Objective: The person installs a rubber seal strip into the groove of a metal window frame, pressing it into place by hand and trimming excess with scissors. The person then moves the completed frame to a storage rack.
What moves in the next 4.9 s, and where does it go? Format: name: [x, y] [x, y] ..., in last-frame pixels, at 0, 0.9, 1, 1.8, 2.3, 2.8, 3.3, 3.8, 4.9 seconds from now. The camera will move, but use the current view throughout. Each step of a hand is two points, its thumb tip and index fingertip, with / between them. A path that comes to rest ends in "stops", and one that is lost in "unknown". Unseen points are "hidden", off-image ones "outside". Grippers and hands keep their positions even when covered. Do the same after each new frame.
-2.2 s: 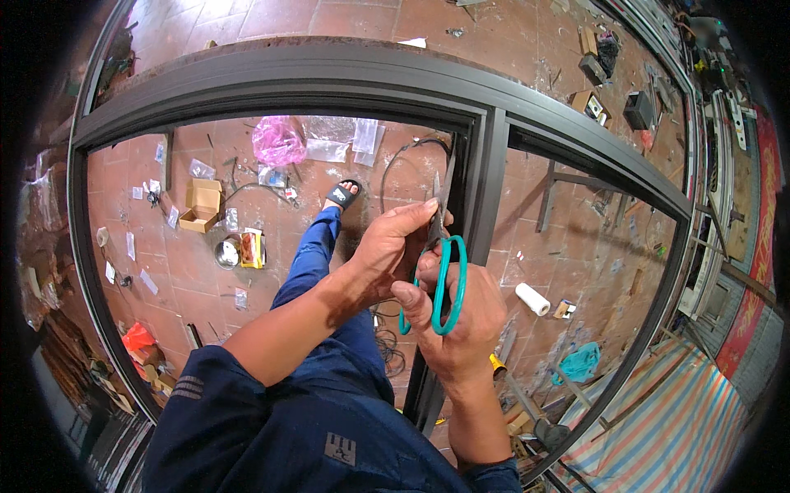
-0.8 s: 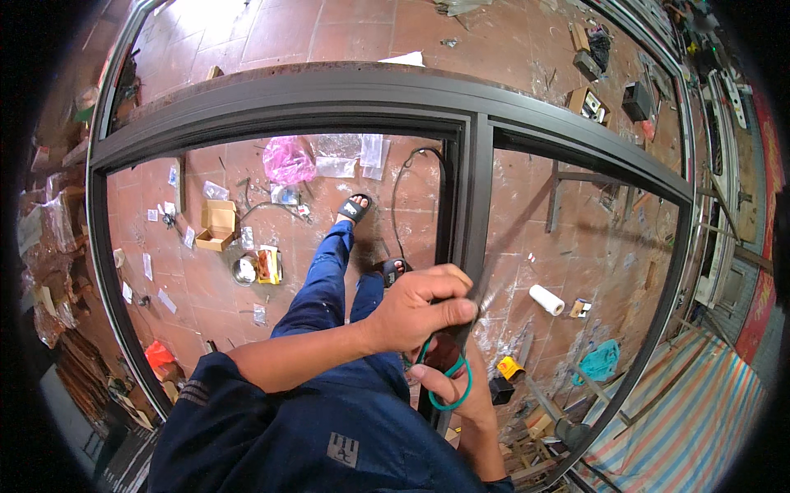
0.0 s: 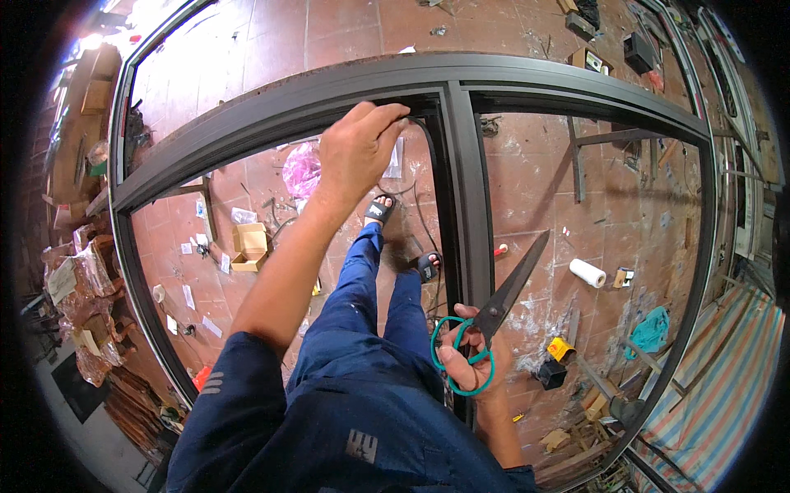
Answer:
teal-handled scissors: [486, 323] [418, 271] [406, 247] [405, 199] [424, 212] [489, 253] [492, 244] [489, 254] [491, 254]
black rubber seal strip: [422, 131] [421, 134] [421, 139] [422, 141] [411, 174] [460, 232] [477, 215] [470, 227] [471, 226]
left hand: [401, 124]/[402, 111] [400, 132]/[393, 130] [400, 137]/[391, 138] [401, 134]/[390, 138] [397, 132]/[396, 142] [419, 144]/[415, 153] [413, 130]/[401, 136] [424, 135]/[433, 149] [426, 148]/[418, 153]
right hand: [442, 347]/[458, 309] [406, 291]/[401, 273] [411, 267]/[389, 256] [403, 209]/[383, 208] [384, 220]/[394, 207] [446, 262]/[459, 239] [453, 252]/[463, 234] [450, 262]/[461, 243] [451, 259]/[465, 242]

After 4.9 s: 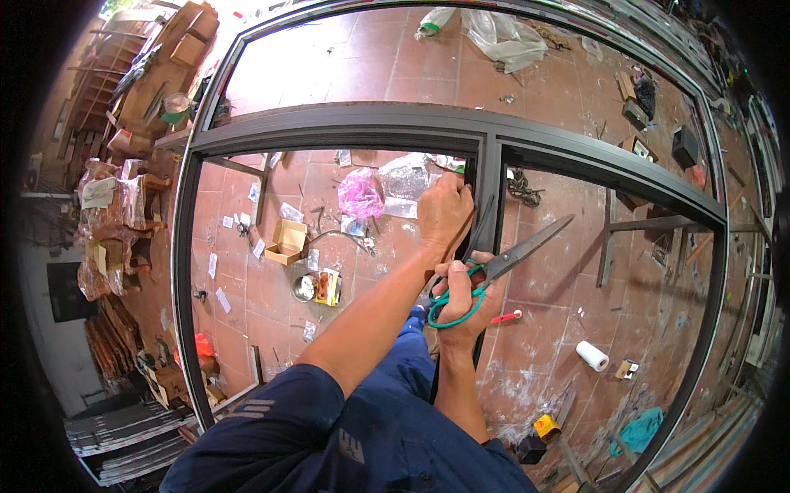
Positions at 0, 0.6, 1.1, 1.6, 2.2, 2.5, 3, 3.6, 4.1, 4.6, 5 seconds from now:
left hand: [465, 186]/[458, 188] [463, 174]/[458, 179] [464, 167]/[457, 182] [462, 157]/[458, 168] [462, 177]/[453, 180] [461, 178]/[458, 160] [460, 173]/[454, 176] [459, 175]/[457, 166] [464, 175]/[466, 168] [462, 168]/[456, 168] [465, 161]/[466, 168]

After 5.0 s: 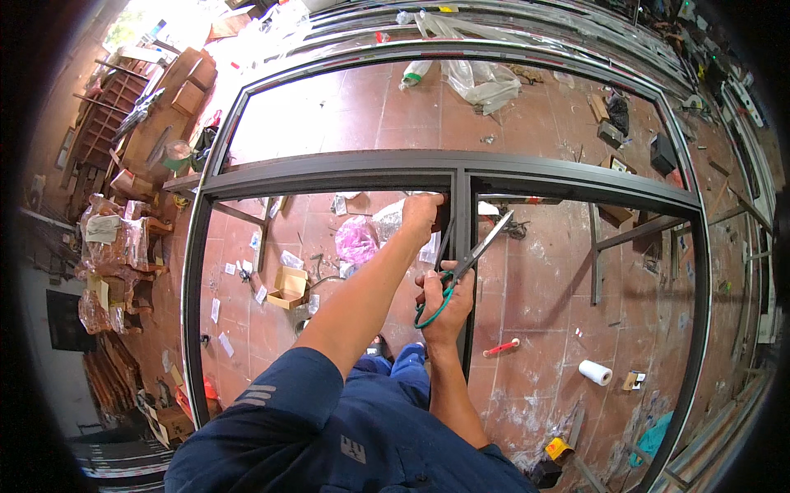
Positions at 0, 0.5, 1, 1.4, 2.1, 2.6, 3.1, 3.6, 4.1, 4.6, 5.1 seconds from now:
teal-handled scissors: [460, 269] [461, 269] [459, 269] [461, 271] [458, 295] [455, 373] [404, 409] [392, 406] [381, 440] [386, 479] outside
black rubber seal strip: [442, 246] [444, 245] [443, 246] [443, 246] [445, 266] [422, 312] [396, 349] [392, 349] [377, 379] [385, 436] [393, 472]
left hand: [443, 196]/[445, 202] [444, 217]/[436, 222] [443, 207]/[436, 211] [445, 207]/[437, 216] [448, 210]/[447, 202] [432, 215]/[448, 204] [430, 218]/[448, 205] [431, 217]/[449, 200] [430, 235]/[450, 221] [410, 369]/[434, 368] [494, 226]/[497, 194]
right hand: [433, 272]/[442, 267] [432, 272]/[443, 266] [432, 272]/[441, 267] [432, 274]/[443, 269] [433, 289]/[446, 282] [441, 353]/[454, 354] [402, 389]/[412, 393] [387, 385]/[397, 391] [379, 424]/[386, 426] [385, 467]/[392, 467] outside

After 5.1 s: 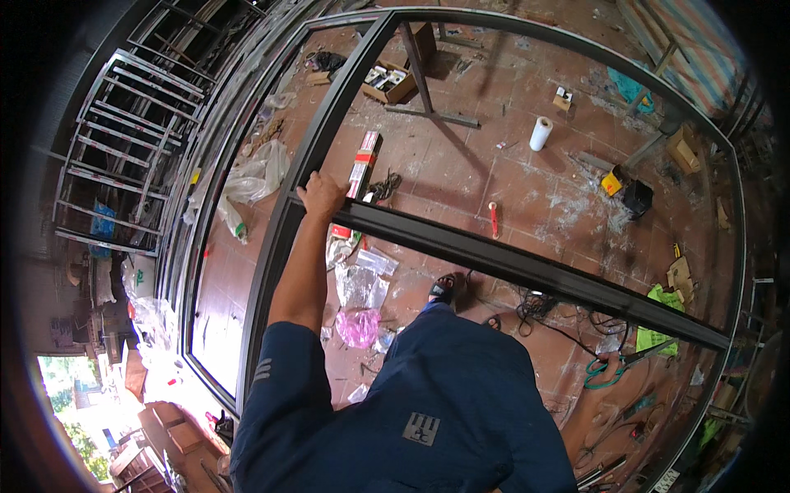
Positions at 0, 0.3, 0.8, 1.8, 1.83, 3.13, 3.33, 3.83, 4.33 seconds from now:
teal-handled scissors: [623, 361] [610, 362] [609, 355] [616, 366] [615, 367] [591, 398] [570, 419] [558, 459] [554, 485]
black rubber seal strip: [568, 336] [554, 337] [555, 333] [552, 341] [549, 342] [540, 354] [534, 365] [535, 405] [550, 424]
left hand: [348, 183]/[327, 174] [350, 186]/[335, 186] [341, 180]/[323, 177] [337, 182]/[324, 186] [339, 181]/[323, 184] [358, 250]/[358, 225] [412, 281]/[418, 253] [556, 327]/[576, 304] [584, 340]/[599, 314]
right hand: [619, 355]/[605, 359] [606, 353]/[597, 354] [601, 348]/[594, 346] [611, 357]/[598, 361] [611, 354]/[598, 358] [585, 388]/[579, 388] [573, 408]/[567, 407] [560, 451]/[558, 448] [560, 478]/[557, 475]

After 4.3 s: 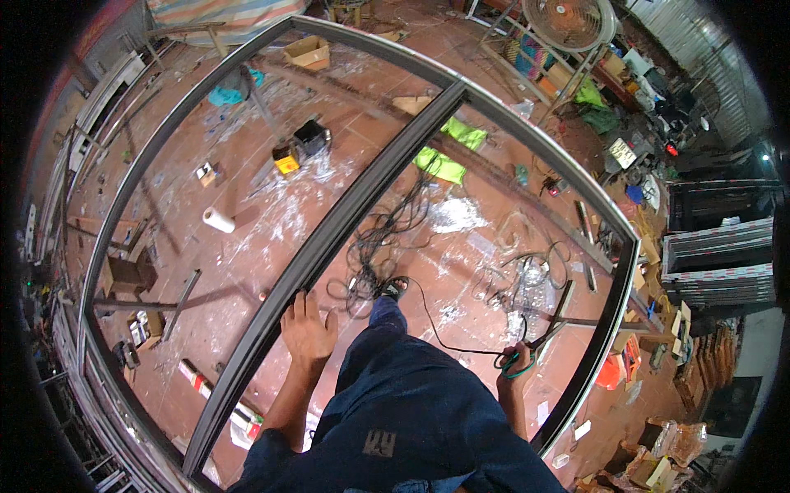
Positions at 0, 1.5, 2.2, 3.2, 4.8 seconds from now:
teal-handled scissors: [531, 349] [552, 331] [533, 357] [542, 378] [556, 344]
black rubber seal strip: [447, 346] [468, 297] [466, 303] [498, 333] [501, 316]
left hand: [335, 316]/[314, 294] [445, 194]/[436, 157] [482, 137]/[468, 113] [588, 232]/[595, 217] [457, 123]/[461, 107]
right hand: [522, 343]/[520, 342] [546, 323]/[544, 324] [531, 348]/[527, 348] [536, 368]/[535, 371] [549, 337]/[548, 339]

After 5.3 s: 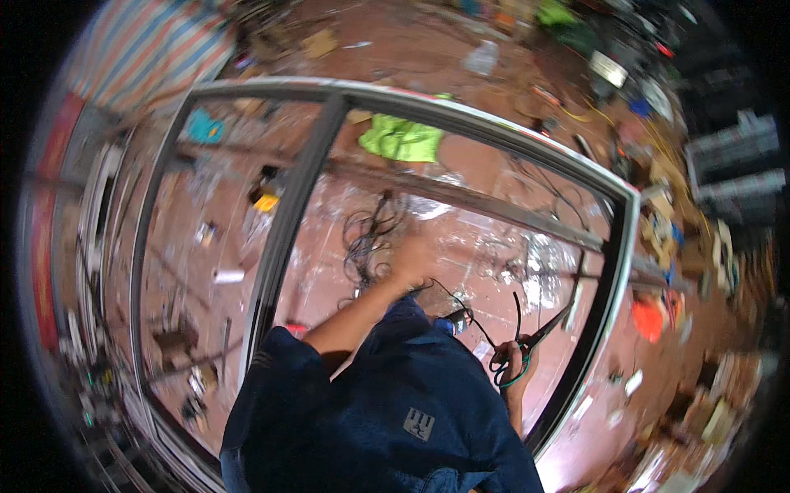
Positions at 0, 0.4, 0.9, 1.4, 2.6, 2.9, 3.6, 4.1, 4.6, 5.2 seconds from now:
teal-handled scissors: [528, 344] [499, 333] [479, 314] [406, 355] hidden hidden hidden hidden hidden hidden
black rubber seal strip: [469, 314] [461, 331] [411, 321] [357, 340] stops
dark metal window frame: [272, 277] [272, 277] [272, 277] [272, 277] [272, 277] [272, 277] [246, 444] [247, 444] [249, 462] outside
left hand: [442, 258]/[439, 248] [422, 363]/[419, 357] [351, 392]/[352, 391] [331, 406]/[331, 405] [404, 490]/[408, 484] [467, 466]/[469, 452] [533, 461]/[524, 470] outside [561, 489]/outside outside
right hand: [515, 343]/[517, 339] [490, 338]/[489, 332] [472, 318]/[467, 321] [396, 357]/[406, 358] [255, 332]/[260, 337] [238, 369]/[248, 366] [237, 379]/[251, 378] [237, 386]/[251, 386] [232, 407]/[249, 407] [238, 462]/[259, 461]

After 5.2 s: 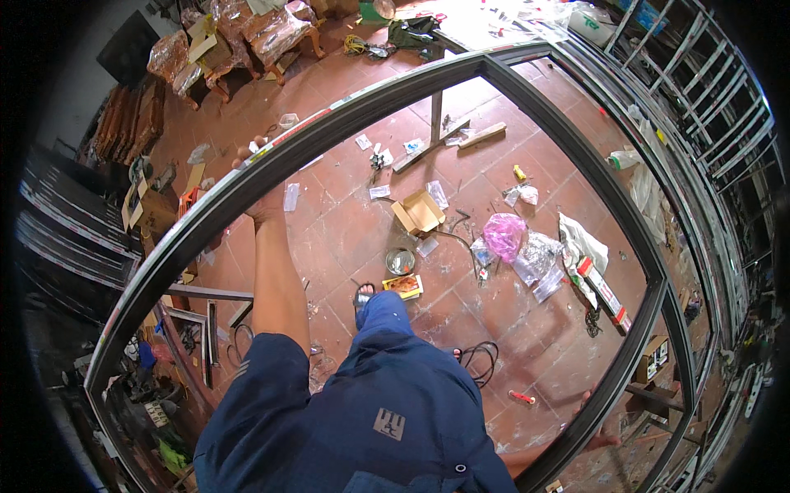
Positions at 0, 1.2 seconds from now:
dark metal window frame: [632, 345] [520, 73]
left hand: [220, 176]/[228, 159] [227, 25]/[242, 11]
right hand: [618, 427]/[610, 391] [549, 119]/[532, 125]

